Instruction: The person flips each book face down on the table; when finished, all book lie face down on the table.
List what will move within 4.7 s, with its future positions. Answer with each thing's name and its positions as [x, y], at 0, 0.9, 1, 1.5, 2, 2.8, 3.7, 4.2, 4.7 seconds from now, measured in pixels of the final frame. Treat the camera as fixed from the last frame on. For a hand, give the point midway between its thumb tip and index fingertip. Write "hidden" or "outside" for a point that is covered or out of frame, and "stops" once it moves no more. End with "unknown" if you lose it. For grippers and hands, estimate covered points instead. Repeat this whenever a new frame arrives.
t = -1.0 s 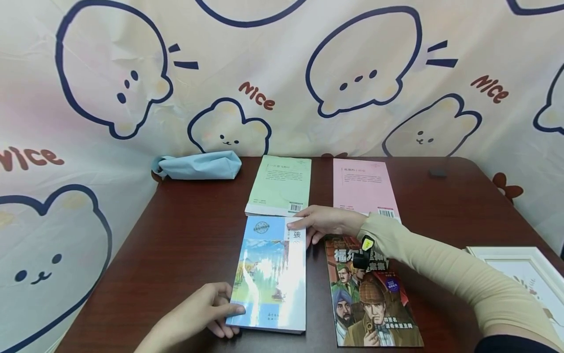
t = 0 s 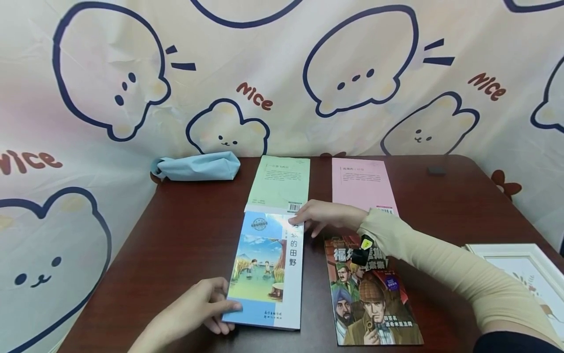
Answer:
blue illustrated paperback book: [265, 268] [265, 265] [266, 266] [265, 262] [264, 261] [262, 257] [261, 254] stops
left hand: [231, 305] [233, 303] [233, 304] [230, 301] [230, 299] [226, 294] stops

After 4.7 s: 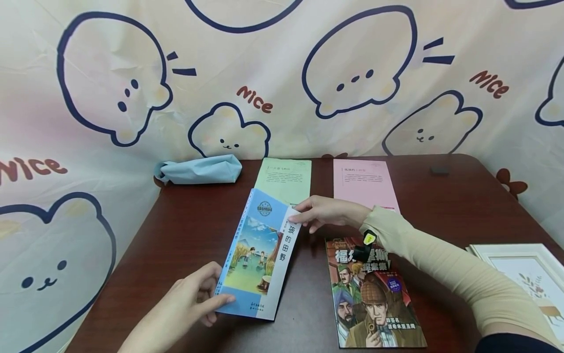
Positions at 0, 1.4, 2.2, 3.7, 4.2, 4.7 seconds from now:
right hand: [284, 222] [285, 210] [281, 211] [283, 215] stops

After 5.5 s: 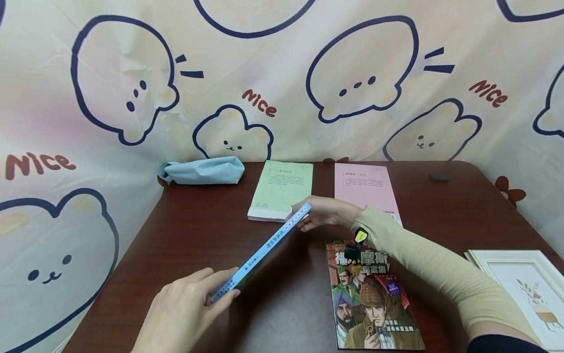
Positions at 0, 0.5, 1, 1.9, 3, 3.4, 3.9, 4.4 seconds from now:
blue illustrated paperback book: [263, 252] [265, 251] [266, 248] [270, 251] [267, 259] [265, 262] [265, 266] [267, 271]
left hand: [233, 285] [227, 278] [223, 278] [239, 282] [247, 299] [252, 309] [268, 318] [276, 325]
right hand: [283, 218] [283, 218] [284, 217] [285, 216] [275, 222] [270, 222] [267, 220] [266, 225]

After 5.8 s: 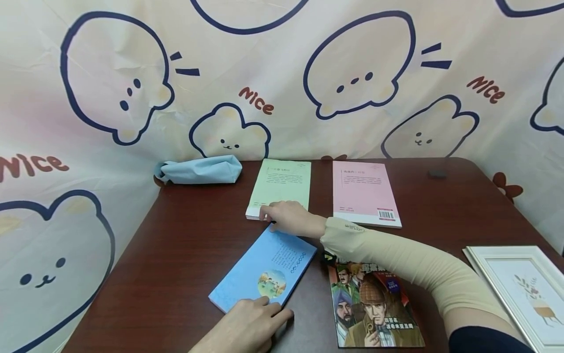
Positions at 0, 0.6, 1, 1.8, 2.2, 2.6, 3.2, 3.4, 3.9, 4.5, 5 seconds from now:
left hand: [274, 324] [261, 288] [217, 260] [232, 269] [233, 271] [235, 274] [241, 286] [242, 288] [246, 294] [248, 297] [248, 299]
right hand: [260, 225] [283, 214] [306, 228] [304, 241] [304, 238] [301, 235] [293, 227] [292, 225] [289, 220] [288, 217] [287, 215]

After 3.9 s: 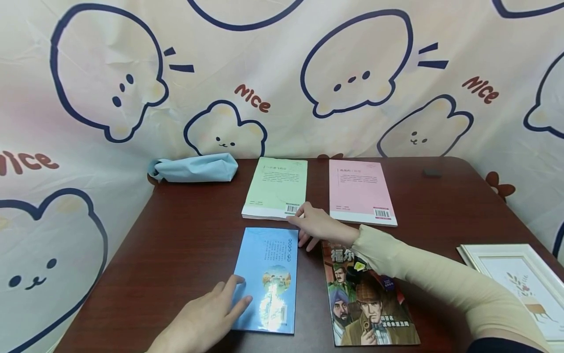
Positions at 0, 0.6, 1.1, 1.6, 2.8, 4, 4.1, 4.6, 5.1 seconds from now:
left hand: [243, 294] [244, 297] [244, 298] [241, 294] [333, 320] [330, 324] [330, 325] [330, 325] [332, 333]
right hand: [285, 219] [284, 216] [284, 214] [284, 210] [371, 228] [364, 241] [363, 242] [354, 248] [354, 240]

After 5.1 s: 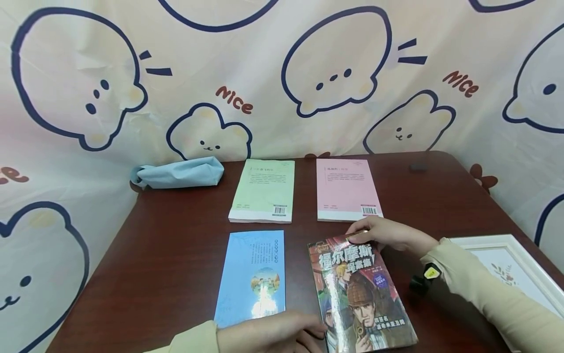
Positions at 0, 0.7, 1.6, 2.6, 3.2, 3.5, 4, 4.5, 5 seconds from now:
Sherlock Holmes comic-cover book: [357, 291] [348, 279] [347, 277] [344, 274] [342, 272] [340, 268] [339, 264] [338, 261] [337, 260]
left hand: [319, 335] [319, 333] [315, 330] [318, 324] [319, 319] [319, 313] [317, 308] [319, 308] [320, 304]
right hand: [341, 239] [343, 233] [344, 229] [351, 227] [351, 225] [350, 222] [350, 218] [349, 210] [348, 208]

